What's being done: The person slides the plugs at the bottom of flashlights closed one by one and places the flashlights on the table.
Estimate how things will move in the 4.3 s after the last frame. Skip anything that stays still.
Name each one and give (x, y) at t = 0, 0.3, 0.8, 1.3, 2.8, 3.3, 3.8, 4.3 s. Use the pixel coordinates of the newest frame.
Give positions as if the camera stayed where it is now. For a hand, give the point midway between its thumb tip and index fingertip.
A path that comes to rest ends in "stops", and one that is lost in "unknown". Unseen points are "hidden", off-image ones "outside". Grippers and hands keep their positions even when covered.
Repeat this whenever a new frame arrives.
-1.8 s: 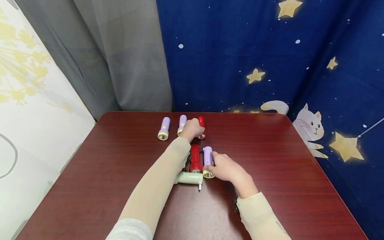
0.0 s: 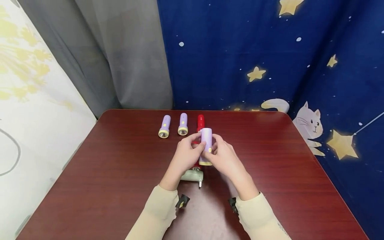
purple flashlight: (206, 146) (204, 147) (203, 148) (200, 149) (202, 152) stops
left hand: (200, 138) (200, 138) (200, 138) (197, 139) (203, 144) stops

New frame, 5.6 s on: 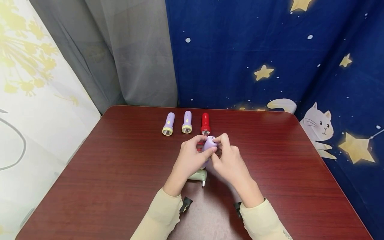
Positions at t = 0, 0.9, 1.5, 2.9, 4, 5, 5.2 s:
purple flashlight: (208, 151) (207, 150) (209, 146) (226, 120) (222, 124) stops
red flashlight: (200, 148) (200, 148) (200, 148) (200, 148) (200, 148) (202, 157) (202, 156)
left hand: (209, 144) (206, 140) (203, 136) (202, 142) (201, 143) (201, 152) (201, 150)
right hand: (210, 147) (203, 153) (204, 153) (222, 124) (220, 124) (221, 121) (216, 121)

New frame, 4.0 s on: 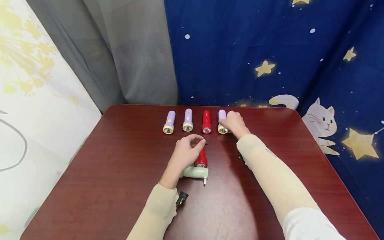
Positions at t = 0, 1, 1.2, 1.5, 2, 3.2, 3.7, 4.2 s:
red flashlight: (202, 155) (203, 154) (203, 153) (204, 152) (206, 140) (209, 140) stops
left hand: (202, 141) (202, 149) (201, 148) (201, 147) (201, 134) (206, 130) (208, 130) (208, 133)
right hand: (221, 122) (221, 119) (216, 119) (209, 131) (205, 135) (205, 134) (208, 129) (206, 132)

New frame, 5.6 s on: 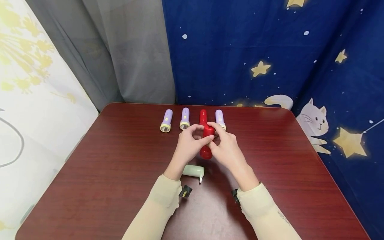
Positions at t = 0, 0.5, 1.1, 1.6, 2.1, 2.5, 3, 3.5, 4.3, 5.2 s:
red flashlight: (208, 142) (206, 144) (204, 144) (204, 144) (204, 143) (202, 142) (200, 140) (204, 137) (227, 111) (232, 122)
left hand: (207, 133) (205, 133) (205, 134) (205, 136) (205, 137) (204, 135) (200, 130) (199, 130) (188, 166) (186, 171)
right hand: (204, 132) (205, 133) (204, 134) (204, 137) (205, 137) (204, 137) (199, 139) (202, 138) (227, 112) (233, 122)

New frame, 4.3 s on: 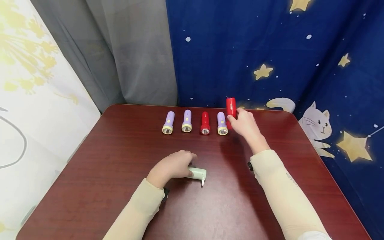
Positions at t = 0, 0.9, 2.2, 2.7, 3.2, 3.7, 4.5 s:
red flashlight: (232, 113) (235, 124) stops
pale green flashlight: (193, 173) (192, 172) (192, 169) (194, 155) (193, 145) (198, 147) (205, 146)
left hand: (190, 168) (188, 174) (187, 171) (190, 156) (190, 146) (196, 144) (203, 141)
right hand: (229, 114) (235, 124) (236, 118) (223, 119) (202, 133) (197, 135) (201, 134)

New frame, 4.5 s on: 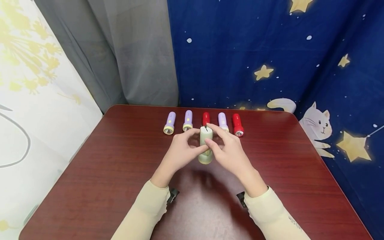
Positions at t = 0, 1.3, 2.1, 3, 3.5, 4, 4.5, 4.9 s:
pale green flashlight: (206, 145) (205, 151) (206, 151) (206, 148) (202, 142) (204, 143) (210, 135) (225, 116)
right hand: (202, 133) (202, 140) (204, 144) (204, 139) (199, 146) (200, 147) (206, 140) (221, 121)

